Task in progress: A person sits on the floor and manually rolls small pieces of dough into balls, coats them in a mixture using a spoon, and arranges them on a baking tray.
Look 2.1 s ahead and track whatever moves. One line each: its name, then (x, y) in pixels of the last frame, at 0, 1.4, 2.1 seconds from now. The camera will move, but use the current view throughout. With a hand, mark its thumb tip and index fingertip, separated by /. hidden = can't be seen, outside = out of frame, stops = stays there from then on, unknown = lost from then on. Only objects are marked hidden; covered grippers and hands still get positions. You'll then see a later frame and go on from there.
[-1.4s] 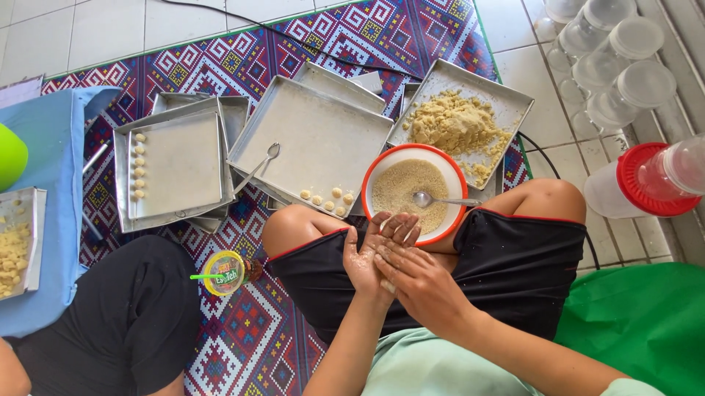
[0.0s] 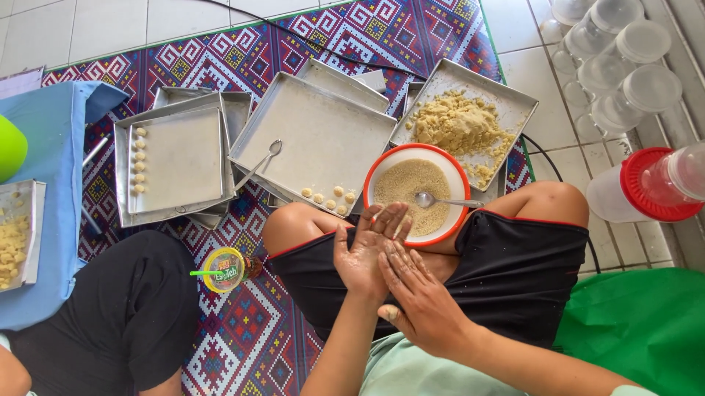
left hand: (342, 225)/(374, 208) (337, 216)/(374, 195) (344, 213)/(385, 188)
right hand: (377, 309)/(379, 257) (394, 259)/(386, 236) (391, 248)/(378, 246)

